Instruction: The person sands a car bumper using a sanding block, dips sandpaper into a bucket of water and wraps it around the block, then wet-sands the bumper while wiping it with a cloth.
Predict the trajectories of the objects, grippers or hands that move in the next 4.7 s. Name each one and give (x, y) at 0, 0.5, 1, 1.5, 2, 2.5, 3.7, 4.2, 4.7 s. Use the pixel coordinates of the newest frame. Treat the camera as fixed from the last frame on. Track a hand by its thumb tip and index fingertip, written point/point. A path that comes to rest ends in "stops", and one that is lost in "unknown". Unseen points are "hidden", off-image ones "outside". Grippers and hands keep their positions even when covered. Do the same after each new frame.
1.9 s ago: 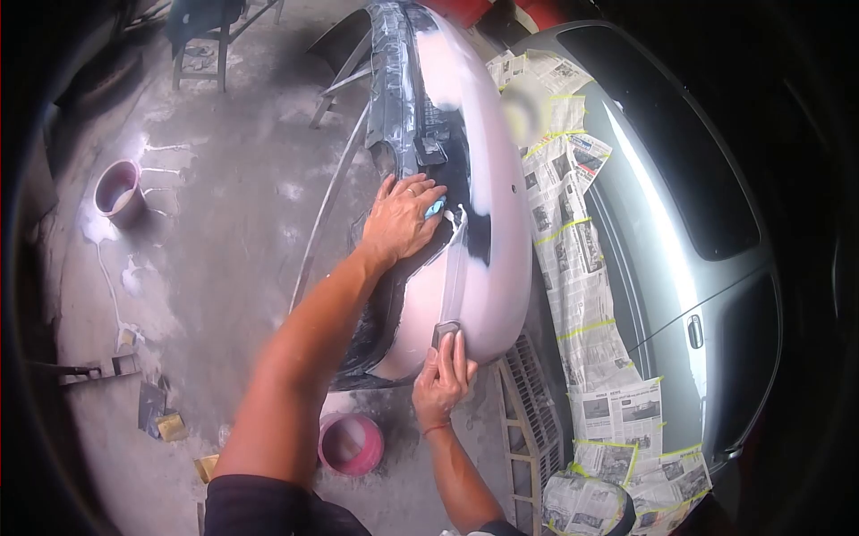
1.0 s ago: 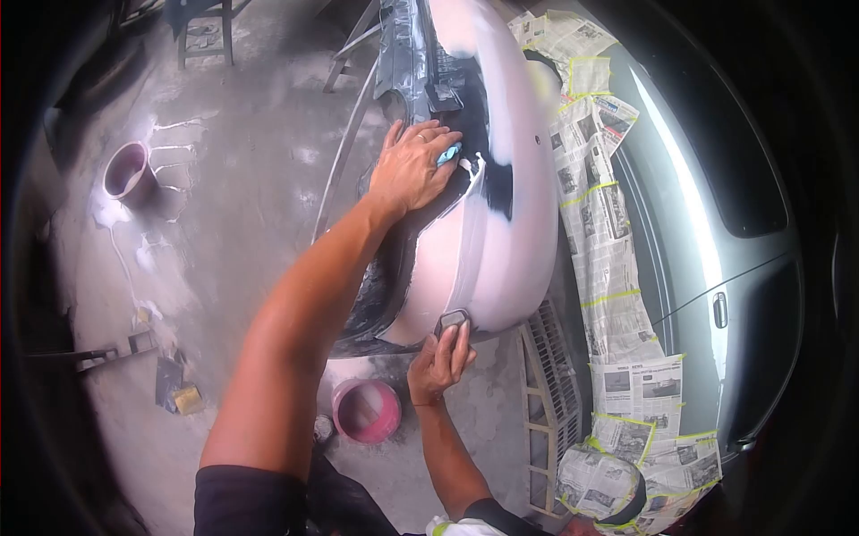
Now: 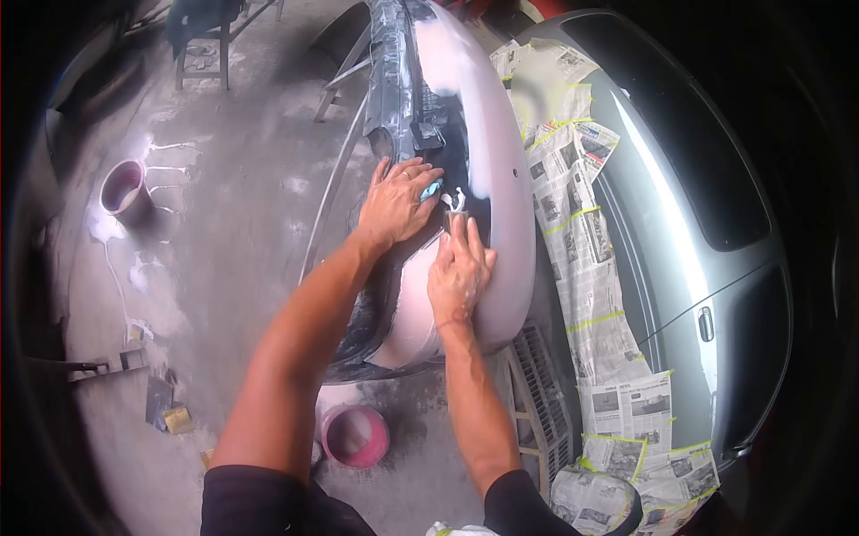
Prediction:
sanding block wrapped in gray sandpaper: (456, 221) (445, 322) (466, 230) (459, 289) (450, 322) (420, 360) (386, 471) (355, 438) (350, 428)
left hand: (432, 201)/(435, 174) (434, 197)/(437, 173) (434, 198)/(438, 175) (434, 195)/(438, 171) (435, 194)/(437, 171) (433, 192)/(439, 171) (388, 380)/(418, 382) (440, 329)/(463, 307) (420, 290)/(433, 267)
right hand: (443, 259)/(454, 239) (437, 320)/(451, 300) (457, 245)/(470, 224) (451, 307)/(461, 287) (436, 335)/(451, 318) (404, 370)/(418, 358) (389, 465)/(386, 462) (352, 439)/(360, 437) (348, 428)/(355, 427)

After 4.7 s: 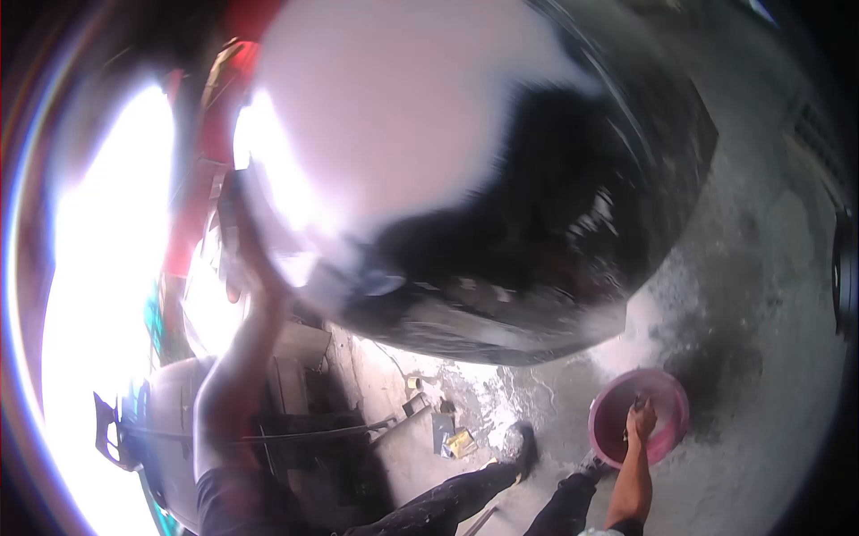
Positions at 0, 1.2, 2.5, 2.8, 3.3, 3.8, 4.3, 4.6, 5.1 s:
sanding block wrapped in gray sandpaper: (639, 405) (368, 318) (294, 255) (306, 253) (309, 298) (274, 242) (244, 215) (232, 196) (235, 234)
left hand: (277, 203)/(262, 170) (238, 146)/(246, 125) (251, 136)/(258, 124) (250, 135)/(257, 125) (249, 135)/(255, 125) (250, 138)/(259, 129) (250, 145)/(253, 129) stops
right hand: (634, 405)/(647, 400) (375, 331)/(347, 303) (318, 309)/(269, 268) (322, 307)/(286, 268) (323, 313)/(291, 273) (291, 286)/(256, 241) (263, 261)/(228, 213) (249, 242)/(217, 196) (248, 247)/(226, 199)

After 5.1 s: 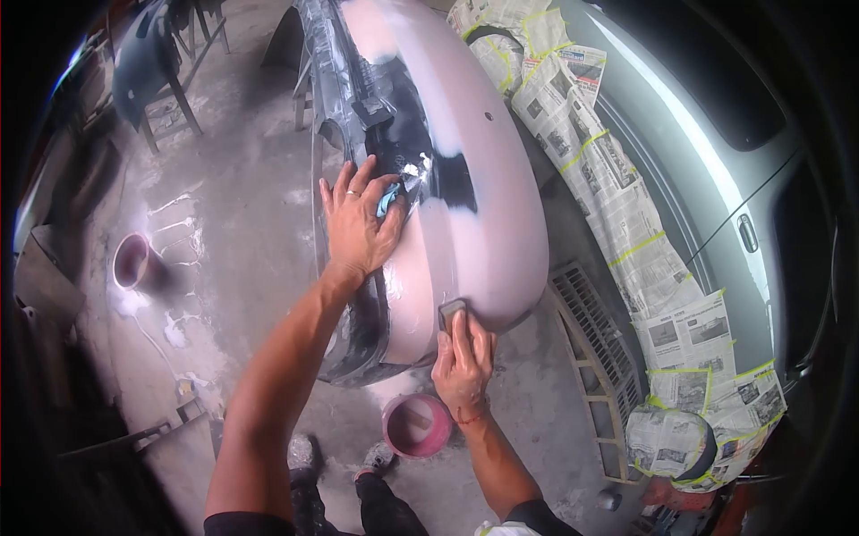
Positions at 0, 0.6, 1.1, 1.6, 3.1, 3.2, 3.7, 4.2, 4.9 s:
sanding block wrapped in gray sandpaper: (454, 314) (443, 247) (442, 297) (419, 189) (445, 290) (441, 265) (423, 170) (445, 286) (438, 230)
right hand: (444, 319)/(458, 292) (436, 267)/(448, 238) (432, 303)/(445, 274) (420, 231)/(430, 208) (434, 286)/(444, 258) (431, 273)/(442, 245) (420, 195)/(428, 170) (433, 314)/(446, 289) (436, 275)/(453, 245)

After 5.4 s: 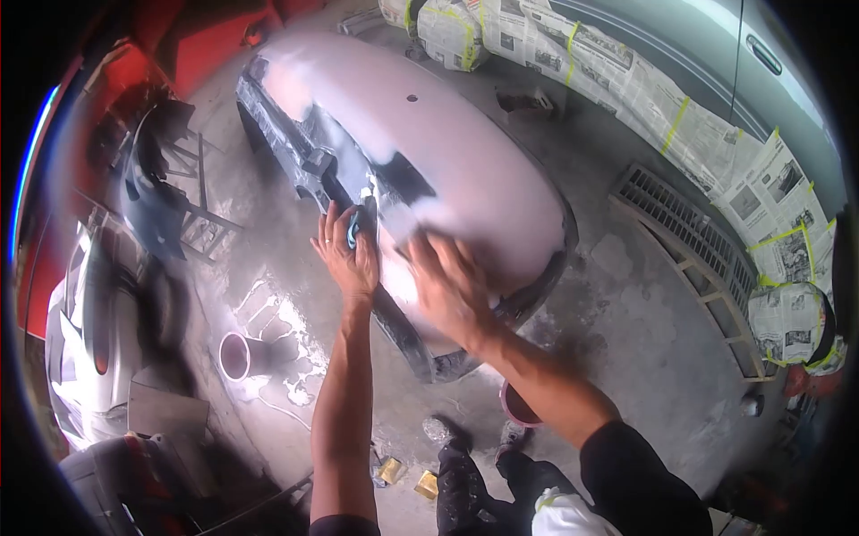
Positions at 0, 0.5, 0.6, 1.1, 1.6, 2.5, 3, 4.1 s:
sanding block wrapped in gray sandpaper: (413, 248) (436, 278) (390, 208) (408, 242) (463, 310) (562, 378) (570, 370) (459, 299)
small blue cloth: (354, 229) (355, 223) (355, 222) (357, 224) (354, 222) (359, 254) (362, 276) (354, 223)
left hand: (363, 230)/(354, 210) (364, 222)/(355, 202) (364, 224)/(356, 204) (364, 227)/(355, 204) (363, 222)/(354, 201) (470, 336)/(486, 309) (392, 276)/(347, 259) (362, 209)/(357, 202)
right hand: (423, 272)/(415, 243) (441, 290)/(434, 262) (406, 242)/(400, 211) (411, 252)/(402, 223) (464, 327)/(465, 304) (560, 384)/(563, 373) (570, 372)/(571, 359) (459, 318)/(461, 297)

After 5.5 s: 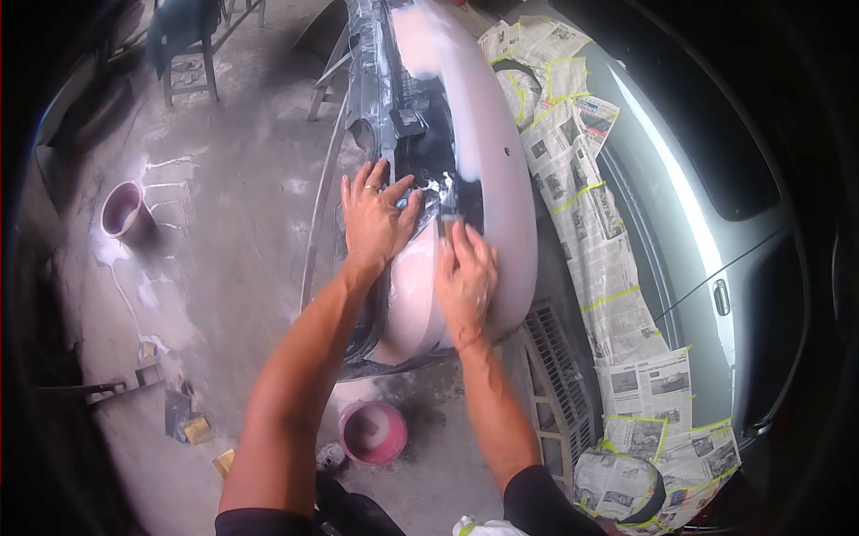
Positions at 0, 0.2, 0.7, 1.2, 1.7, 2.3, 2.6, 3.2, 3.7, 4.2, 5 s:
sanding block wrapped in gray sandpaper: (450, 226) (452, 258) (449, 236) (435, 332) (437, 222) (434, 288) (435, 323) (440, 222) (429, 322) (444, 228) (424, 354)
small blue cloth: (404, 202) (403, 202) (404, 202) (405, 200) (405, 202) (405, 202) (404, 203) (404, 200) (403, 201) (403, 201) (456, 208)
right hand: (443, 265)/(458, 246) (441, 271)/(456, 252) (441, 275)/(454, 252) (431, 323)/(442, 303) (429, 254)/(442, 231) (425, 285)/(439, 267) (425, 322)/(441, 303) (435, 268)/(447, 249) (422, 314)/(437, 294) (438, 257)/(450, 237) (411, 366)/(427, 353)

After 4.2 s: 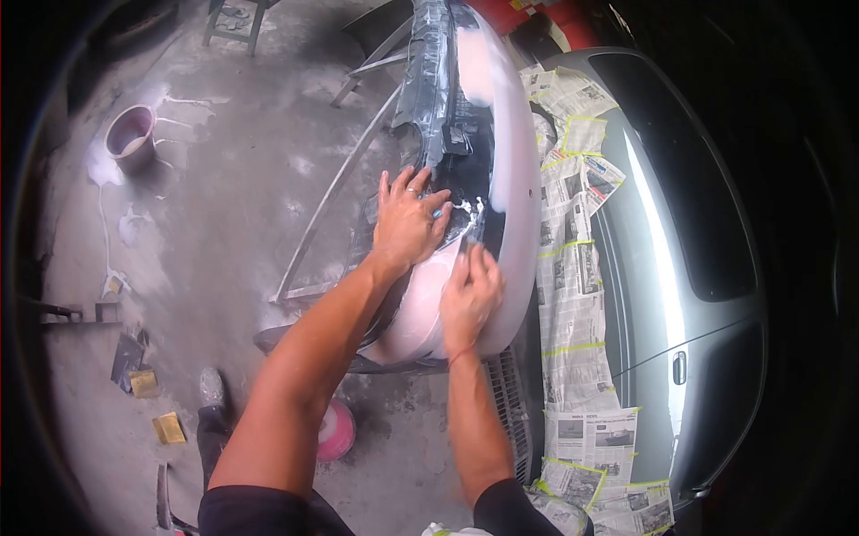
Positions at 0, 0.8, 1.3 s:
sanding block wrapped in gray sandpaper: (471, 248) (417, 360) (370, 470)
small blue cloth: (438, 213) (482, 233) (508, 245)
left hand: (446, 206)/(445, 193) (448, 202)/(447, 189) (509, 257)/(512, 225)
right hand: (459, 273)/(474, 257) (402, 370)/(421, 360) (360, 473)/(375, 463)

